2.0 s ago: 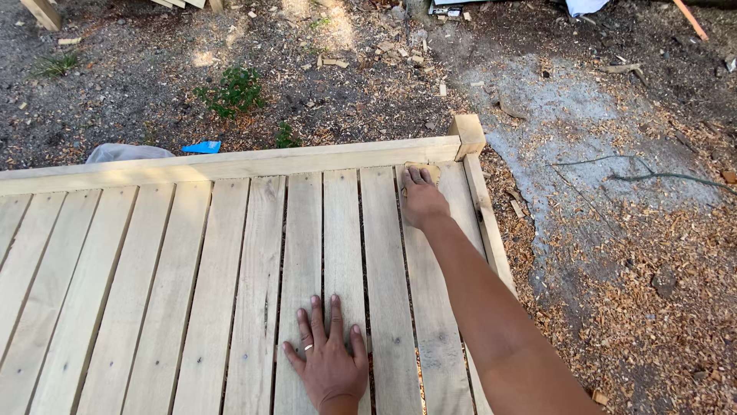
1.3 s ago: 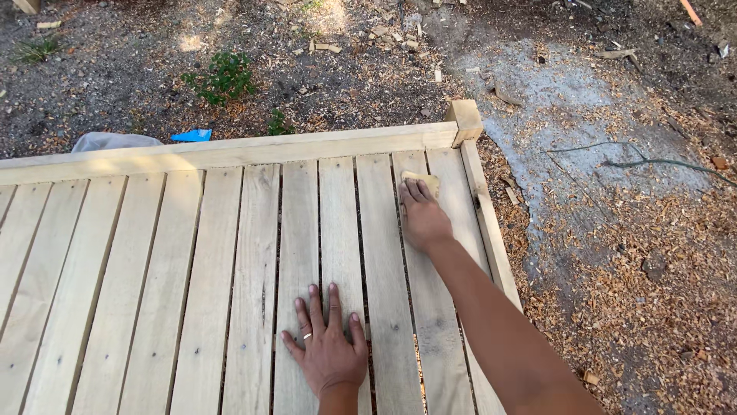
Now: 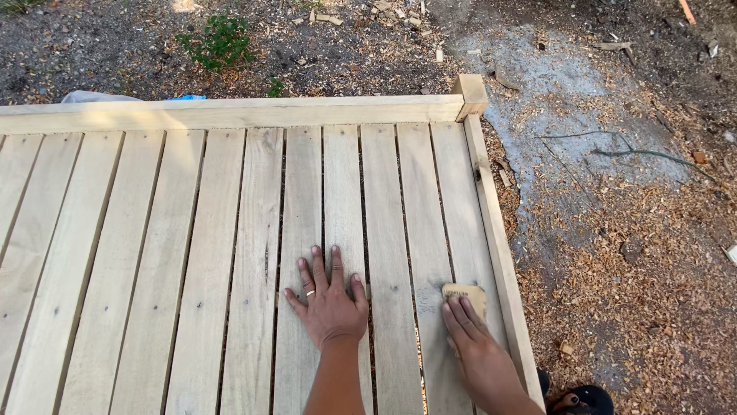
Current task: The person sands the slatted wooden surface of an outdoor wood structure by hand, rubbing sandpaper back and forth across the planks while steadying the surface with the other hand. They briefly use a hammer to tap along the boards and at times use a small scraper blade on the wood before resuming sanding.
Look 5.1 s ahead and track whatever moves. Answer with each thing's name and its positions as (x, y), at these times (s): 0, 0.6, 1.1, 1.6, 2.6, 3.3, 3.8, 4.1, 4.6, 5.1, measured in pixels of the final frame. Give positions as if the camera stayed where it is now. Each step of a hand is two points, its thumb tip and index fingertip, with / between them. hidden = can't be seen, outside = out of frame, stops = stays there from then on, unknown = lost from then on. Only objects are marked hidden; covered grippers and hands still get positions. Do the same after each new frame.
3M sandpaper piece, tan back and dark grit: (464, 302) (429, 256) (428, 265) (481, 240) (433, 251) (426, 213) (424, 205) (423, 201) (421, 211) (425, 233)
right hand: (451, 337)/(445, 303) (432, 285)/(470, 255) (430, 296)/(469, 256) (463, 254)/(474, 252) (445, 262)/(451, 252) (440, 233)/(445, 223) (437, 227)/(444, 218) (436, 227)/(444, 215) (437, 231)/(442, 217) (444, 255)/(449, 241)

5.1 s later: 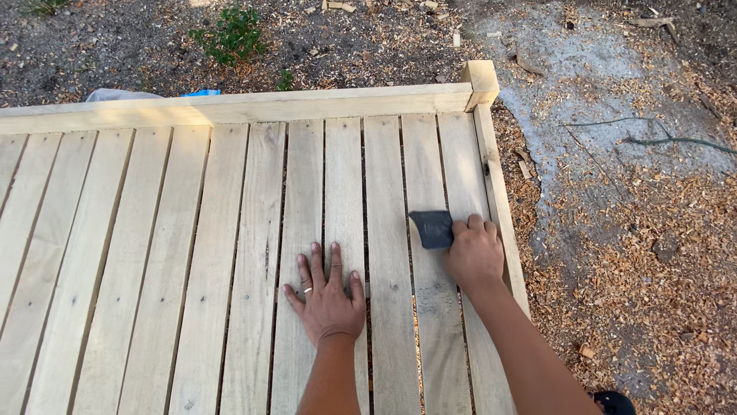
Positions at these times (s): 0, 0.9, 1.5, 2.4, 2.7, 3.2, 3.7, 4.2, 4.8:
3M sandpaper piece, tan back and dark grit: (433, 228) (448, 274) (492, 323) (496, 304) (474, 238) (472, 329) (464, 288) (440, 141) (428, 168)
left hand: (353, 274)/(333, 243) (354, 274)/(334, 244) (353, 273)/(334, 242) (351, 272)/(332, 241) (350, 273)/(331, 242) (338, 263)/(320, 236) (390, 326)/(365, 292) (387, 342)/(363, 308) (418, 355)/(382, 320)
right hand: (453, 252)/(458, 237) (479, 294)/(479, 276) (487, 320)/(504, 301) (471, 344)/(478, 310) (450, 269)/(448, 238) (446, 362)/(449, 325) (437, 312)/(444, 286) (414, 156)/(416, 133) (415, 197)/(406, 169)

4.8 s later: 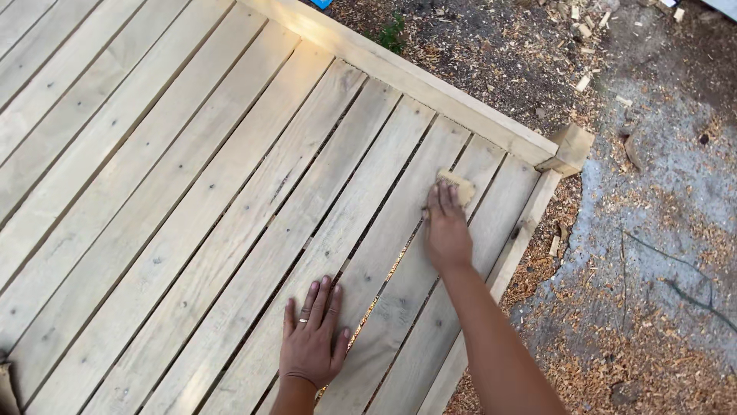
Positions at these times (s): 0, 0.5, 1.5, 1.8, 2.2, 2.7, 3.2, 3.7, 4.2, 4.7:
3M sandpaper piece, tan back and dark grit: (456, 188) (477, 152) (457, 124) (443, 198) (435, 147) (442, 151) (449, 184) (463, 153) (444, 194) (465, 153)
left hand: (346, 330)/(336, 285) (364, 342)/(353, 295) (390, 311)/(348, 315) (391, 309)/(349, 312) stops
right hand: (429, 205)/(437, 177) (452, 186)/(449, 158) (452, 156)/(442, 135) (448, 177)/(437, 186) (434, 120)/(422, 123) (453, 153)/(433, 147) (456, 163)/(439, 169) (466, 152)/(441, 155) (455, 172)/(435, 174) (464, 161)/(442, 155)

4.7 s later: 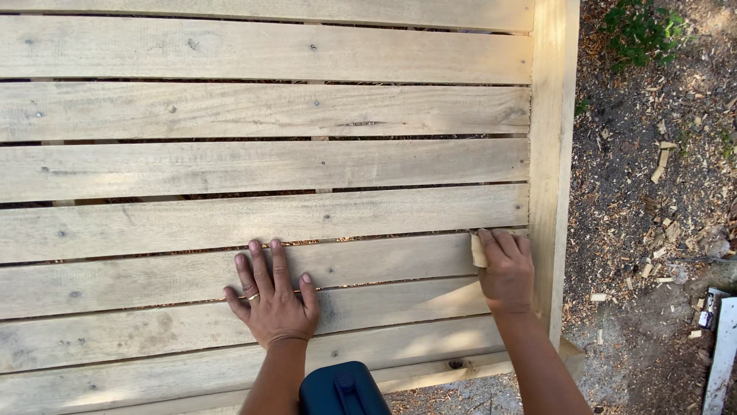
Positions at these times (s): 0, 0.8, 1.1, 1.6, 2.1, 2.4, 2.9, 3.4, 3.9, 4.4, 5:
3M sandpaper piece, tan back and dark grit: (479, 249) (413, 254) (441, 253) (443, 255) (285, 197) (510, 211) (317, 229) (163, 151) stops
claw hammer with wooden handle: outside outside outside outside outside outside outside outside outside (15, 168) (349, 268)
left hand: (302, 276)/(274, 241) (306, 278)/(277, 242) (306, 279)/(276, 245) (310, 277)/(281, 243) (307, 279)/(276, 250) (195, 285)/(139, 271) (187, 284)/(138, 271) (228, 279)/(184, 267) (31, 106)/outside (159, 233)/(151, 247) (355, 330)/(345, 336)
right hand: (470, 252)/(465, 230) (423, 253)/(418, 232) (440, 258)/(434, 237) (450, 281)/(440, 260) (296, 248)/(286, 218) (488, 233)/(502, 207) (368, 249)/(350, 228) (231, 211)/(249, 149) (253, 208)/(256, 155) (241, 207)/(245, 154) (363, 273)/(357, 266)

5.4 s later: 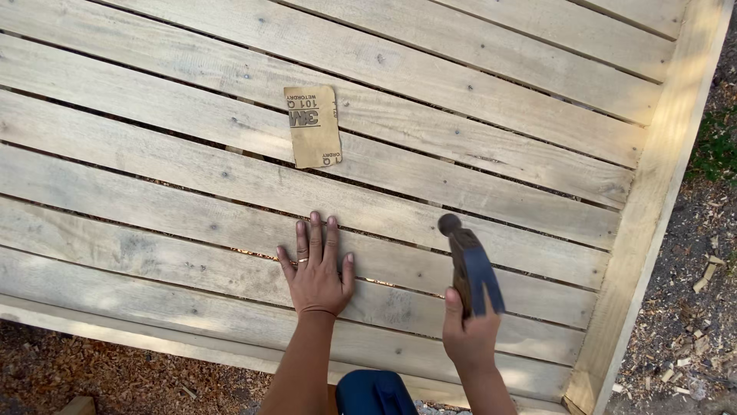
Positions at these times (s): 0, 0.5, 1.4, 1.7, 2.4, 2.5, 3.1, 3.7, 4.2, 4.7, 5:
claw hammer with wooden handle: (470, 277) (466, 259) (532, 163) (495, 166) (542, 100) (498, 123) (512, 109) (522, 131) (415, 98) (395, 246) (397, 253)
left hand: (349, 255)/(332, 218) (351, 256)/(336, 218) (347, 257)/(333, 219) (348, 257)/(334, 219) (348, 259)/(335, 221) (347, 261)/(335, 223) (348, 264)/(336, 227) (353, 267)/(340, 227) (359, 266)/(345, 227) stops
right hand: (454, 292)/(459, 290) (456, 272)/(461, 288) (517, 180)/(501, 195) (492, 158)/(481, 187) (532, 105)/(518, 132) (504, 107)/(506, 129) (508, 113)/(501, 145) (521, 139)/(514, 164) (416, 124)/(421, 142) (416, 275)/(431, 261) (481, 171)/(501, 146)

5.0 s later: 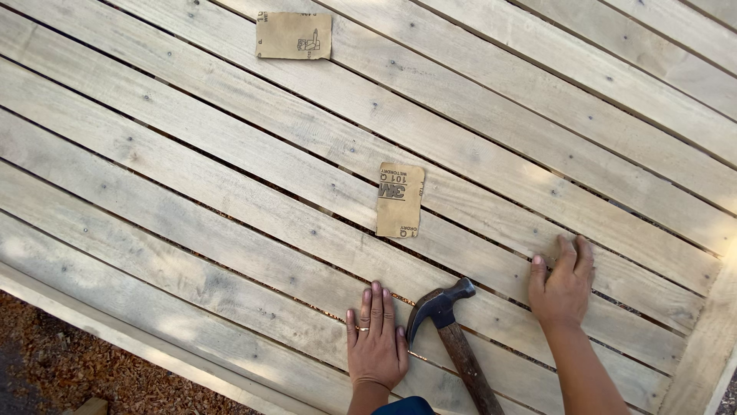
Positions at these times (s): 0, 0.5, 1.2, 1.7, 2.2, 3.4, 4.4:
3M sandpaper piece, tan back and dark grit: (400, 199) (400, 199) (380, 175) (446, 244) (447, 215) (558, 272) (524, 286)
left hand: (398, 329)/(382, 289) (381, 264)/(363, 231) (396, 172)/(386, 148) (439, 236)/(429, 208) (427, 201)/(410, 179) (529, 273)/(529, 236) (474, 294)/(482, 261)
right hand: (533, 261)/(556, 240) (529, 257)/(557, 233) (523, 251)/(551, 227) (534, 196)/(549, 175) (522, 204)/(542, 170) (576, 194)/(585, 158) (581, 198)/(589, 162)

